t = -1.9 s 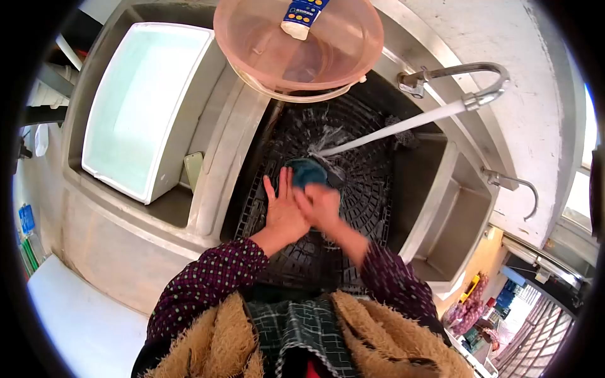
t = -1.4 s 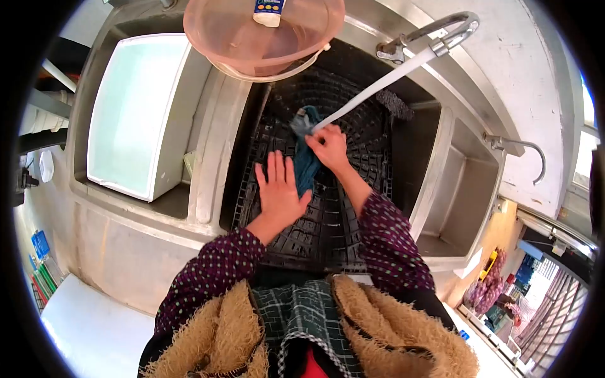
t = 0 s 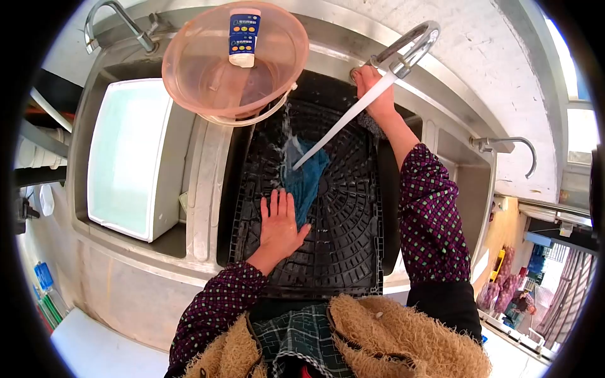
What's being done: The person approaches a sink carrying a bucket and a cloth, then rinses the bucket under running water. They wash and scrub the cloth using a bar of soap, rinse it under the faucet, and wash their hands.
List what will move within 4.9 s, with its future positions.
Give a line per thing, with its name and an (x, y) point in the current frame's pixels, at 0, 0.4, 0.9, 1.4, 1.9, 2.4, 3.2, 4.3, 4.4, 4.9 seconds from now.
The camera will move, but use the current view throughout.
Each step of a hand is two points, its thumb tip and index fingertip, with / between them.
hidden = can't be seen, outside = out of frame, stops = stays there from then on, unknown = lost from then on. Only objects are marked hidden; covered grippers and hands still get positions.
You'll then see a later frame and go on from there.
teal cloth: (303, 175) (304, 173) (311, 177) (298, 164) (299, 159) (298, 164) (297, 162) hidden hidden (303, 173)
left hand: (307, 225)/(288, 194) (296, 216)/(289, 194) (290, 190)/(293, 176) (297, 204)/(279, 173) (304, 197)/(290, 169) (302, 192)/(278, 160) (301, 188)/(280, 157) (305, 171)/(299, 174) (311, 160)/(305, 163) (308, 145)/(299, 150)
right hand: (354, 74)/(359, 76) (366, 75)/(367, 72) (332, 187)/(322, 168) (300, 137)/(314, 123) (287, 119)/(294, 121) (283, 124)/(293, 125) (281, 123)/(290, 128) (305, 171)/(307, 166) (306, 162)/(309, 158) (307, 143)/(313, 135)

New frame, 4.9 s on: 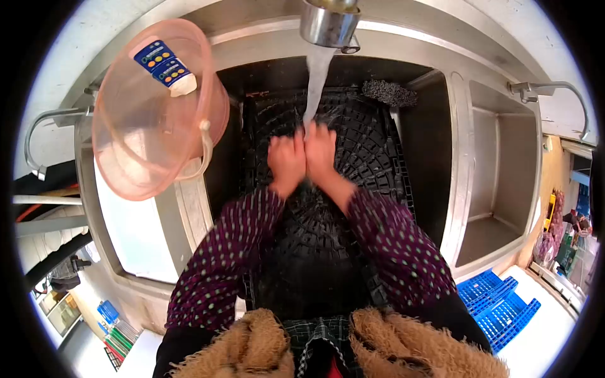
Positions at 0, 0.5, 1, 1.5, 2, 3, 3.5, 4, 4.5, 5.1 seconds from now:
teal cloth: (306, 183) (303, 168) (310, 175) (305, 182) (312, 196) (323, 135) (319, 142) (289, 176) (285, 154) (286, 175)
left hand: (303, 147)/(295, 155) (302, 128)/(296, 130) (310, 130)/(303, 135) (296, 144)/(289, 147) (304, 153)/(296, 161) (277, 148)/(263, 143) (267, 160)/(262, 142) (338, 216)/(333, 192) (327, 229)/(325, 222) (317, 235)/(310, 232)
right hand: (301, 145)/(305, 133) (305, 137)/(308, 127) (310, 136)/(313, 131) (301, 145)/(304, 141) (305, 158)/(312, 154) (376, 134)/(369, 107) (388, 160)/(381, 141) (306, 110)/(275, 122) (285, 311)/(254, 262) unknown

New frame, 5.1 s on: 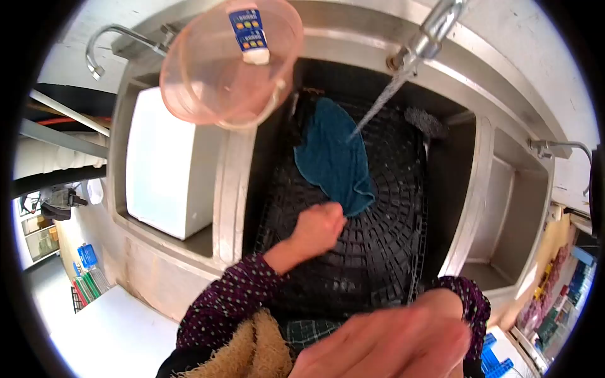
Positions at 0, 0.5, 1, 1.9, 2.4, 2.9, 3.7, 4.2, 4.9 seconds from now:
teal cloth: (334, 158) (333, 154) (347, 154) (325, 176) (332, 178) (323, 187) (330, 178) stops
scrub brush with green bristles: hidden hidden hidden hidden (223, 195) (178, 212) (360, 172) (362, 154) (359, 152)
left hand: (343, 220)/(338, 216) (342, 187)/(316, 173) (287, 200)/(295, 195) (235, 194)/(232, 190) (237, 200)/(237, 197) (185, 225)/(177, 209) (348, 237)/(348, 231) (346, 243)/(350, 235) (349, 244)/(351, 232)
right hand: outside (364, 179)/(358, 171) (368, 218)/(378, 215) (356, 232)/(359, 222) (354, 237)/(362, 226) (293, 251)/(295, 207) (337, 176)/(341, 150) (342, 163)/(339, 143) (338, 161)/(337, 144)

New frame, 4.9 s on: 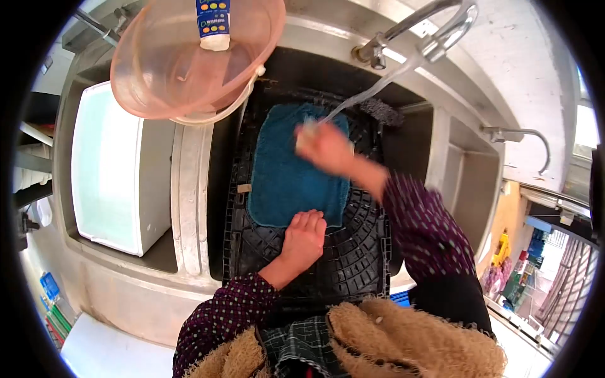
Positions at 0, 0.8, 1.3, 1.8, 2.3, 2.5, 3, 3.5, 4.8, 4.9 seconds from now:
teal cloth: (298, 168) (300, 167) (314, 198) (313, 184) (315, 186) (306, 197) (320, 195) (328, 194) (295, 156) (295, 156)
scrub brush with green bristles: (322, 143) (295, 105) (317, 160) (306, 210) (303, 217) (298, 109) (338, 129) (360, 144) (342, 170) (338, 164)
left hand: (323, 238)/(324, 225) (331, 230)/(330, 219) (331, 265)/(334, 257) (323, 284)/(333, 273) (316, 286)/(327, 277) (317, 280)/(327, 273) (322, 272)/(330, 266) (314, 203)/(317, 193) (312, 206)/(315, 192) (306, 215)/(309, 205)
right hand: (301, 152)/(299, 135) (274, 111)/(276, 98) (297, 176)/(293, 157) (282, 220)/(284, 197) (280, 203)/(275, 184) (277, 120)/(282, 107) (317, 128)/(321, 115) (340, 127)/(345, 115) (361, 141)/(359, 160) (344, 172)/(366, 157)

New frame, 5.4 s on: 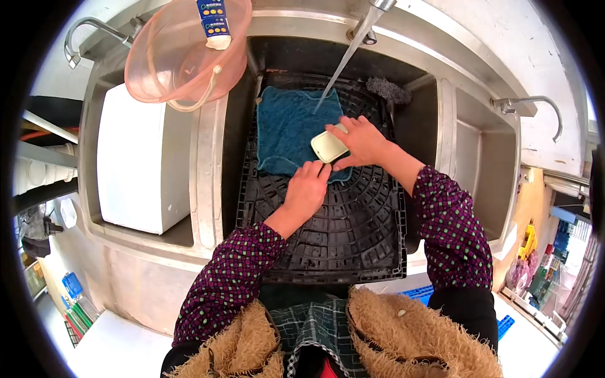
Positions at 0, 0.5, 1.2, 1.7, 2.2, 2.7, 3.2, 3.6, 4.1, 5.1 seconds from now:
teal cloth: (299, 132) (303, 139) (310, 156) (310, 163) (320, 177) (325, 175) (319, 158) (318, 165) (322, 85) (323, 147)
scrub brush with green bristles: (333, 143) (330, 176) (325, 85) (304, 91) (296, 116) (301, 158) (316, 175) (320, 123) (402, 158) (327, 86)
left hand: (322, 183)/(324, 176) (330, 218)/(332, 204) (339, 235)/(341, 221) (349, 243)/(347, 231) (347, 254)/(348, 244) (345, 254)/(349, 243) (347, 252)/(349, 243) (339, 220)/(341, 215) (281, 123)/(282, 103) (332, 219)/(333, 205)
right hand: (336, 165)/(326, 130) (314, 196)/(314, 159) (303, 87)/(307, 75) (281, 96)/(283, 84) (273, 125)/(272, 109) (287, 177)/(280, 153) (306, 191)/(299, 166) (302, 130)/(308, 105) (409, 130)/(404, 112) (300, 86)/(308, 73)

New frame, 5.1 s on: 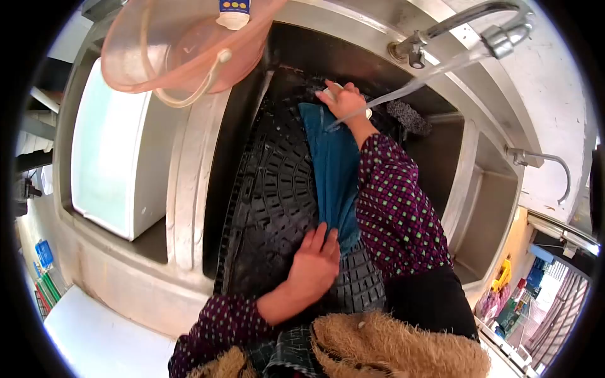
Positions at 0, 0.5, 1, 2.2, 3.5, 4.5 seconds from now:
teal cloth: (334, 175) (337, 173) (334, 177) (334, 173) (314, 137) (325, 165)
scrub brush with green bristles: (348, 100) (343, 100) (327, 115) (337, 113) (413, 163) (316, 212)
left hand: (330, 260)/(334, 244) (333, 262)/(336, 243) (332, 263)/(336, 243) (332, 256)/(334, 241) (188, 165)/(199, 145) (289, 247)/(291, 235)
right hand: (317, 93)/(328, 80) (316, 98)/(318, 86) (298, 122)/(303, 107) (307, 116)/(315, 92) (429, 111)/(422, 124) (276, 221)/(281, 190)

